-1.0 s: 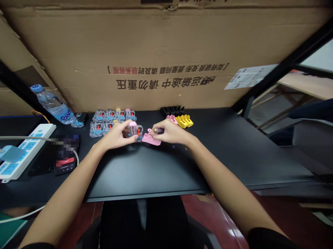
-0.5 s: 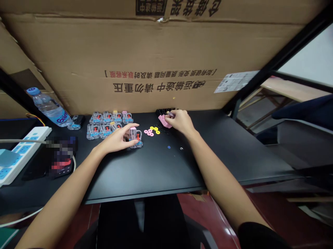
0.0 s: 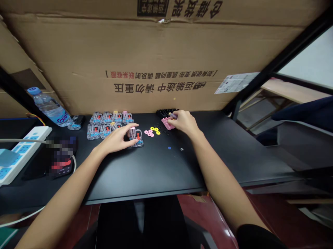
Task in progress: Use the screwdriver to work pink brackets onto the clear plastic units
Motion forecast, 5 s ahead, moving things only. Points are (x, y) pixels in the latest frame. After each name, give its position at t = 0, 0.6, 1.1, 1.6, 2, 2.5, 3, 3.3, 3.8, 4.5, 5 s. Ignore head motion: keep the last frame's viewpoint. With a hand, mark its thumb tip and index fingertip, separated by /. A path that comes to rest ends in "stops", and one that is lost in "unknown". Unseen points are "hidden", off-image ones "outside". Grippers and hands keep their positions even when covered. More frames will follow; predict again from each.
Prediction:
clear plastic unit with pink cap: (136, 137) (135, 135) (133, 133) (131, 131) (131, 131) (131, 131) (131, 131) (132, 131) (131, 131) (134, 131) (135, 131)
slim dark screwdriver: (172, 116) (166, 116) (166, 114) (177, 110) (175, 112) (172, 116) (185, 108) (195, 112) (188, 118) stops
left hand: (137, 140)/(138, 126) (137, 138)/(138, 125) (136, 139)/(138, 138) (132, 136)/(136, 135) (132, 136)/(136, 136) (132, 136)/(136, 136) (132, 136)/(136, 135) (132, 136)/(136, 135) (132, 136)/(136, 135) (134, 137)/(138, 136) (134, 138)/(139, 140)
right hand: (169, 121)/(173, 122) (163, 118)/(165, 122) (163, 114)/(167, 121) (170, 106)/(168, 118) (169, 110)/(168, 119) (165, 115)/(164, 117) (179, 107)/(177, 108) (193, 114)/(193, 113) (187, 119)/(187, 119) unknown

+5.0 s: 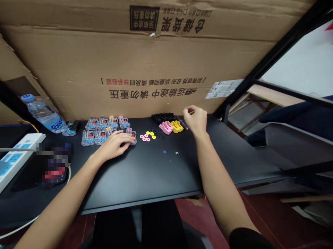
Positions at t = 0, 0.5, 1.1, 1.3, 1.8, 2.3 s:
clear plastic unit with pink cap: (131, 136) (132, 134) (136, 124) (134, 123) stops
clear plastic unit with yellow cap: (110, 131) (110, 131) (117, 134) (120, 135) (126, 137) hidden
left hand: (130, 143)/(135, 145) (127, 142)/(134, 145) (119, 133)/(121, 132) (118, 133)/(119, 136) (125, 140)/(130, 141) (121, 135)/(129, 134)
right hand: (186, 110)/(183, 111) (138, 137)/(133, 137) (138, 133)/(134, 124) (138, 135)/(135, 128) (138, 134)/(134, 132) (144, 127)/(141, 127)

